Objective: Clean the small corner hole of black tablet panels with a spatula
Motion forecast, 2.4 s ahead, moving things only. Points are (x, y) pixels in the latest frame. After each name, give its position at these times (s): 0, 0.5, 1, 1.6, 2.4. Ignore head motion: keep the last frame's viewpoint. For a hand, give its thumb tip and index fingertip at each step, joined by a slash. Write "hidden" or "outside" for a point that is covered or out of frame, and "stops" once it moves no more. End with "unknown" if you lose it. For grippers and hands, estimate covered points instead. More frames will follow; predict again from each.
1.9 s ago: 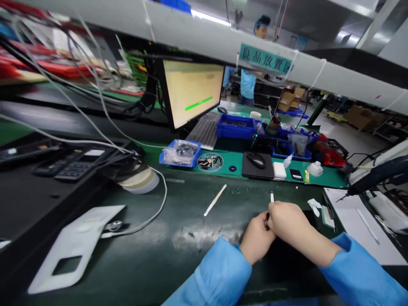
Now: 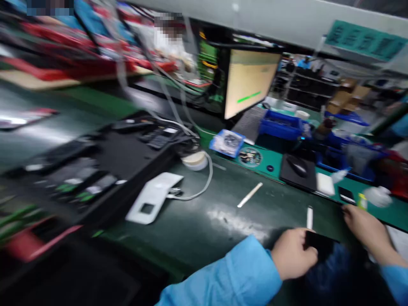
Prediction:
black tablet panel: (335, 274) (328, 268) (315, 253) (320, 249) (323, 235)
left hand: (319, 256)/(321, 241) (312, 242)/(315, 229) (302, 227)/(308, 223) (303, 230)/(310, 225) (292, 207)/(290, 203)
right hand: (339, 207)/(341, 209) (350, 213)/(347, 211) (319, 228)/(317, 222) (322, 238)/(322, 230) (366, 227)/(367, 220)

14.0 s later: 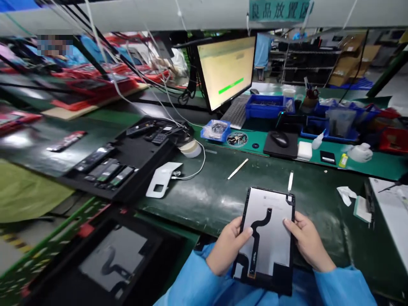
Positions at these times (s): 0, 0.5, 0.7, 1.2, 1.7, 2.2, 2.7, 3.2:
black tablet panel: (266, 239) (270, 239) (269, 238) (269, 239) (267, 239) (266, 236) (265, 227) (263, 222)
short white flat spatula: (291, 180) (291, 180) (291, 180) (291, 180) (291, 180) (315, 178) (319, 180) (319, 180)
left hand: (255, 227)/(257, 218) (260, 222)/(262, 215) (259, 222)/(261, 215) (259, 220)/(261, 215) (254, 219)/(255, 214) (252, 214)/(252, 211) (252, 211)/(249, 209) (251, 210)/(248, 208)
right hand: (285, 218)/(278, 209) (287, 221)/(280, 212) (286, 219)/(280, 211) (286, 218)/(278, 211) (290, 200)/(287, 188) (309, 195)/(312, 185) (290, 209)/(290, 194) (289, 209)/(289, 195)

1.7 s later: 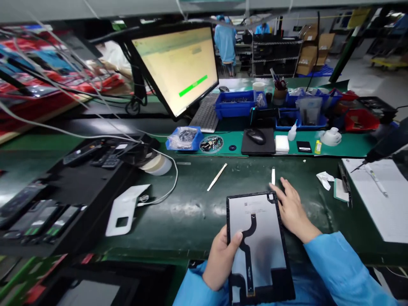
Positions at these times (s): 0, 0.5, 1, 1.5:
black tablet panel: (258, 247) (256, 244) (254, 235) (252, 230)
short white flat spatula: (273, 176) (296, 170) (300, 172) (300, 172)
left hand: (241, 230)/(243, 222) (238, 225)/(239, 220) (237, 222)/(236, 219) (236, 222)/(235, 218)
right hand: (276, 198)/(271, 186) (293, 188)/(295, 177) (278, 207)/(276, 191) (277, 207)/(275, 193)

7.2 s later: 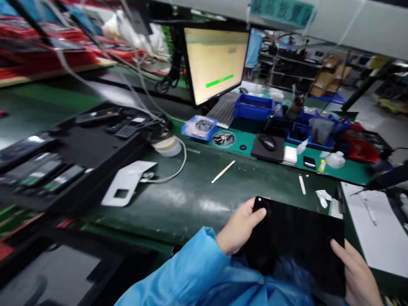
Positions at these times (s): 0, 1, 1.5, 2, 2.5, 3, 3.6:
black tablet panel: (296, 247) (282, 205) (279, 205) (282, 210) (283, 213) stops
left hand: (270, 210)/(273, 204) (264, 187)/(269, 180) (264, 186)/(270, 179) (266, 186)/(270, 181) (268, 189)/(273, 185) (261, 188)/(269, 184) (259, 180)/(268, 184)

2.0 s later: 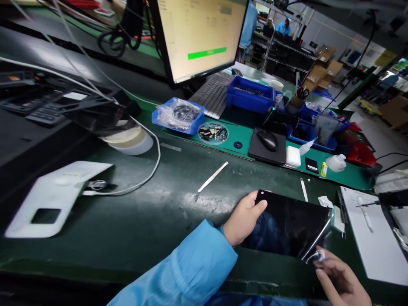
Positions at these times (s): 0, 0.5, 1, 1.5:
left hand: (271, 201)/(275, 193) (274, 204)/(278, 197) (264, 202)/(272, 195) (264, 192)/(272, 196)
right hand: (321, 271)/(324, 267) (328, 246)/(325, 226) (323, 256)/(320, 249) (323, 263)/(321, 259)

